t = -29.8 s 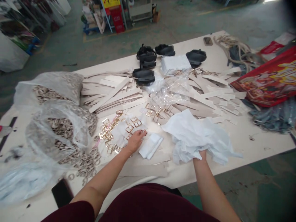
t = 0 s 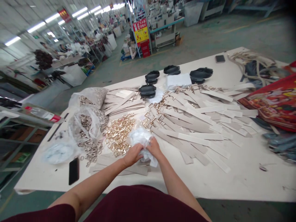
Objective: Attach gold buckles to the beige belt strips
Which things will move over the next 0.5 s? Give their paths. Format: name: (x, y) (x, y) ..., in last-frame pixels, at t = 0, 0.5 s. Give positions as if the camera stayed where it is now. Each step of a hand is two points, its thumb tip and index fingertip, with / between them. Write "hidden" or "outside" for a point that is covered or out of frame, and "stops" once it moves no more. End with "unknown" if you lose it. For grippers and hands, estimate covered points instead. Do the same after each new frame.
left hand: (141, 153)/(143, 150) (140, 147)/(136, 147)

